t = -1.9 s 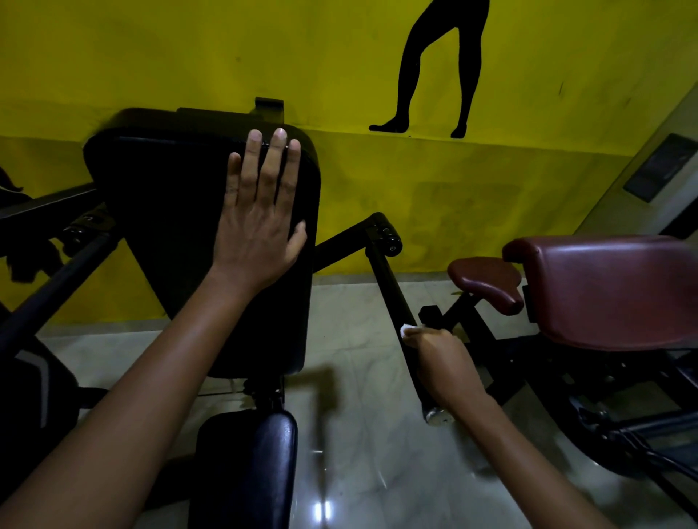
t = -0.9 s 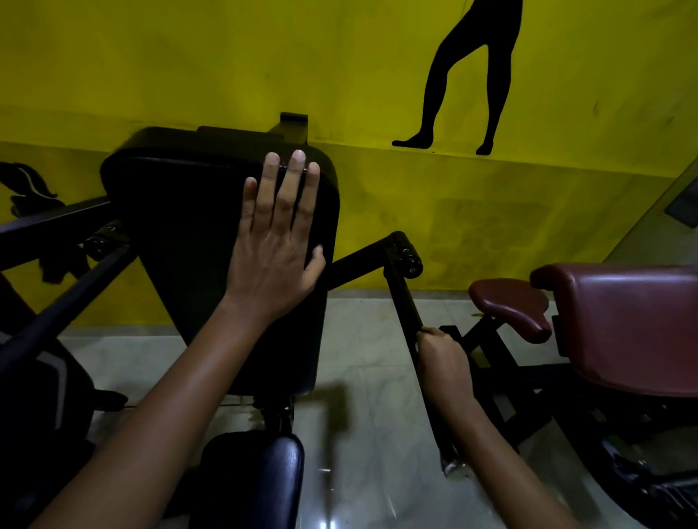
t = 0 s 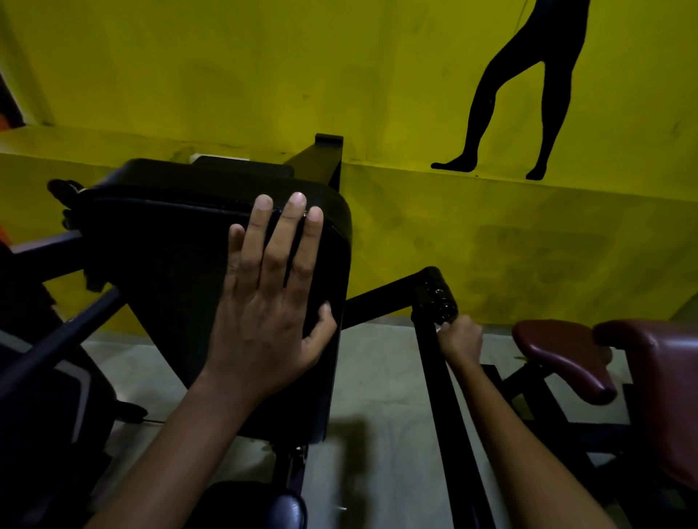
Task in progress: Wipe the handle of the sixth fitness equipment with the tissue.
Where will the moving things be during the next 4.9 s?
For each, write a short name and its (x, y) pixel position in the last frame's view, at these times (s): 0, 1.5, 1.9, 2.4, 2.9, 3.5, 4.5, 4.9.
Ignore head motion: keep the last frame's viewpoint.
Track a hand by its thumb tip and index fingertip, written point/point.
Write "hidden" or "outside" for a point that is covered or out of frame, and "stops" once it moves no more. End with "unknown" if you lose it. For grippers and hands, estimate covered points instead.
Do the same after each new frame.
white tissue: (441, 326) (447, 375) (457, 403) (462, 430) (477, 480) outside (440, 338) (416, 314)
left hand: (320, 294)/(306, 208) (321, 318)/(314, 237) (318, 331)/(315, 251) (319, 334)/(315, 249) (319, 334)/(314, 249) (318, 335)/(315, 249) (325, 324)/(314, 247) (326, 319)/(314, 247)
right hand: (448, 323)/(452, 327) (449, 387)/(452, 370) (467, 417)/(463, 397) (479, 458)/(467, 424) (513, 524)/(483, 470) outside (450, 338)/(451, 330) (424, 313)/(426, 294)

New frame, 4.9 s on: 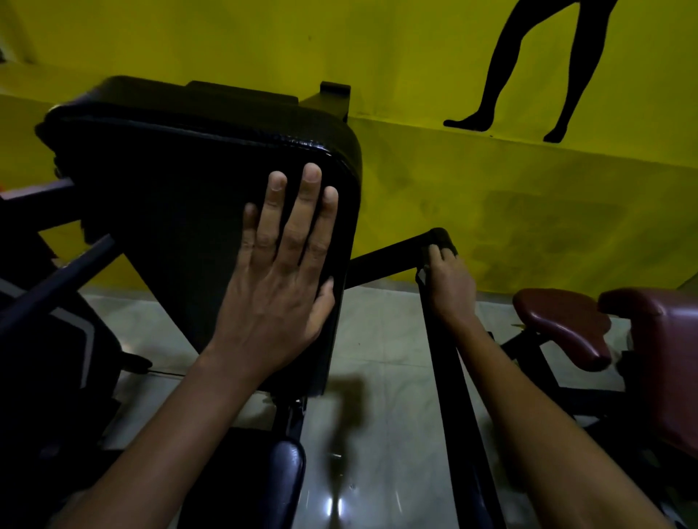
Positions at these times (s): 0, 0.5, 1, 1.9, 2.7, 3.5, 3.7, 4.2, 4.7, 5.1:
white tissue: (421, 275) hidden hidden hidden hidden hidden (433, 271) (440, 285) (435, 373) (440, 429)
left hand: (330, 270)/(320, 187) (328, 273)/(323, 187) (323, 275)/(321, 188) (325, 277)/(322, 187) (318, 276)/(321, 185) (318, 271)/(322, 187) (322, 270)/(321, 188) (329, 274)/(321, 189) (322, 292)/(318, 192) (317, 319)/(309, 215)
right hand: (430, 274)/(433, 255) (419, 287)/(413, 287) (404, 317)/(401, 312) (418, 380)/(418, 382) (450, 522)/outside (426, 284)/(422, 281) (434, 273)/(445, 269) (441, 286)/(441, 295) (461, 392)/(438, 381) (475, 449)/(455, 442)

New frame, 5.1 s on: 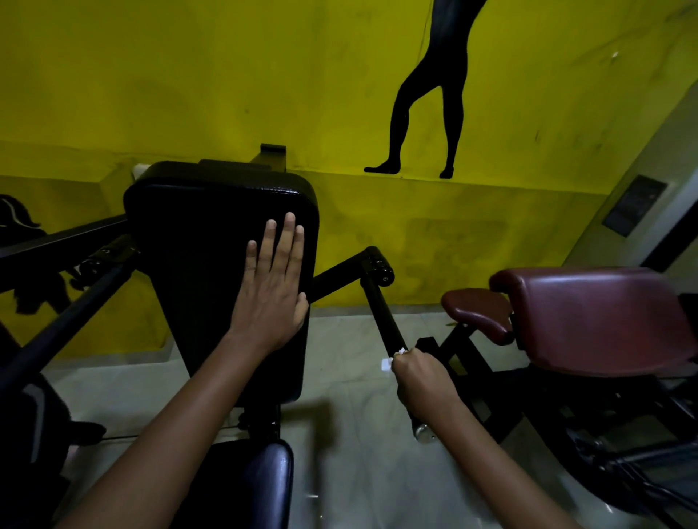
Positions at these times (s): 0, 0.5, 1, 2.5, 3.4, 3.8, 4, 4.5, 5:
white tissue: (388, 363) (375, 347) (218, 379) (103, 268) (96, 285) (77, 291) (68, 298) (42, 328) (22, 340)
left hand: (301, 299)/(292, 232) (281, 330)/(260, 264) outside (63, 269)/(68, 250) (108, 269)/(127, 254) (99, 275)/(119, 262) (91, 280)/(115, 268) (78, 296)/(100, 281) (66, 307)/(90, 290)
right hand: (411, 367)/(399, 369) (390, 341)/(406, 357) (212, 366)/(223, 378) (104, 270)/(106, 262) (96, 299)/(100, 280) (75, 307)/(79, 286) (69, 310)/(71, 289) (47, 342)/(41, 316) (20, 365)/(24, 341)

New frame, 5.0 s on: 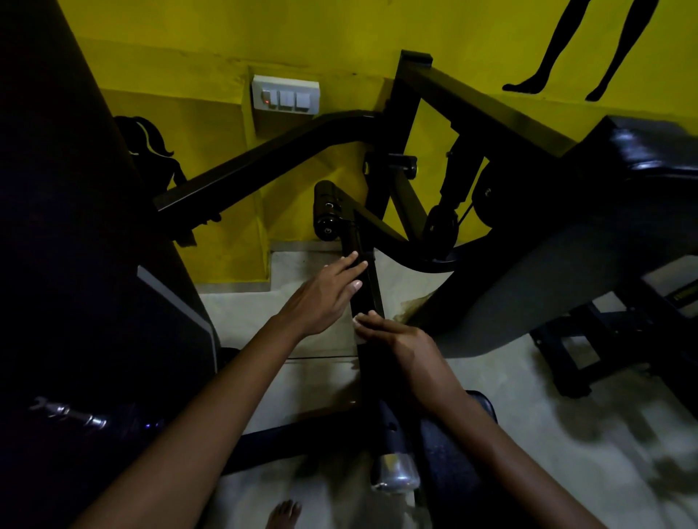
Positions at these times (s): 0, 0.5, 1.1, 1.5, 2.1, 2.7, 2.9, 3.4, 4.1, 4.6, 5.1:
white tissue: (357, 325) (360, 356) (362, 374) (370, 414) (371, 350) (357, 251) (367, 234) (365, 250) (368, 276) (370, 311) (378, 357)
left hand: (357, 282)/(365, 260) (361, 291)/(366, 268) (362, 301)/(367, 277) (366, 311)/(369, 284) (362, 279)/(363, 256) (350, 244)/(349, 219) (349, 244)/(350, 223) (351, 245)/(351, 224) (357, 261)/(357, 241) (361, 279)/(360, 254) (364, 293)/(363, 265)
right hand: (371, 353)/(356, 325) (392, 387)/(357, 357) (393, 407)/(357, 379) (411, 451)/(368, 416) (392, 354)/(361, 323) (367, 264)/(357, 237) (369, 234)/(364, 236) (361, 248)/(356, 243) (377, 290)/(366, 269) (389, 349)/(372, 309) (403, 404)/(378, 355)

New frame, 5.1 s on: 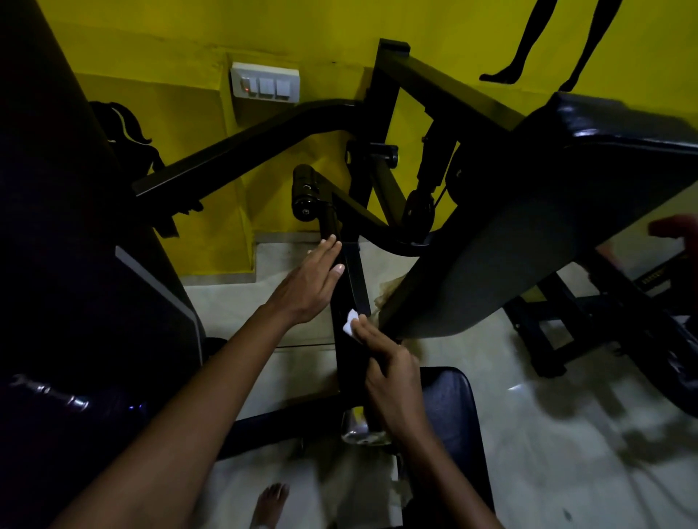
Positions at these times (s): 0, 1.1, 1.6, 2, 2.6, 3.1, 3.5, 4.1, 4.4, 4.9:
white tissue: (350, 323) (357, 336) (339, 238) (328, 221) (326, 246) (330, 271) (330, 286) (332, 327) (340, 348) (339, 284)
left hand: (339, 267)/(338, 242) (337, 266)/(336, 243) (323, 228)/(328, 209) (320, 209)/(328, 196) (333, 218)/(341, 208) (338, 233)/(343, 221) (343, 243)/(347, 227) (343, 262)/(344, 237) (342, 267)/(342, 240) (335, 242)/(338, 222)
right hand: (374, 366)/(350, 321) (365, 340)/(351, 316) (342, 238)/(337, 238) (335, 230)/(330, 218) (315, 268)/(323, 280) (329, 284)/(327, 297) (331, 310)/(326, 321) (334, 354)/(326, 359) (343, 383)/(339, 389) (332, 307)/(327, 308)

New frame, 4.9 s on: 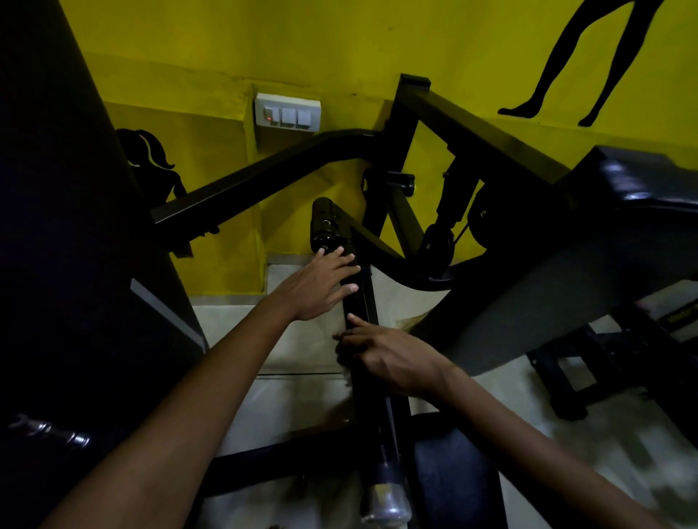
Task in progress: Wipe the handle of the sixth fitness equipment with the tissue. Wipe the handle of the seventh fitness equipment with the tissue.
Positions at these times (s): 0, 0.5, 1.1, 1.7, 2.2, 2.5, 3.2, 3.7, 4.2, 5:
white tissue: (358, 330) (357, 273) (408, 276) outside hidden hidden hidden hidden hidden hidden
left hand: (354, 283)/(358, 261) (347, 249)/(353, 233) (344, 304)/(344, 256) outside unknown
right hand: (350, 356)/(344, 354) (369, 276)/(351, 265) (408, 269)/(411, 267) outside unknown

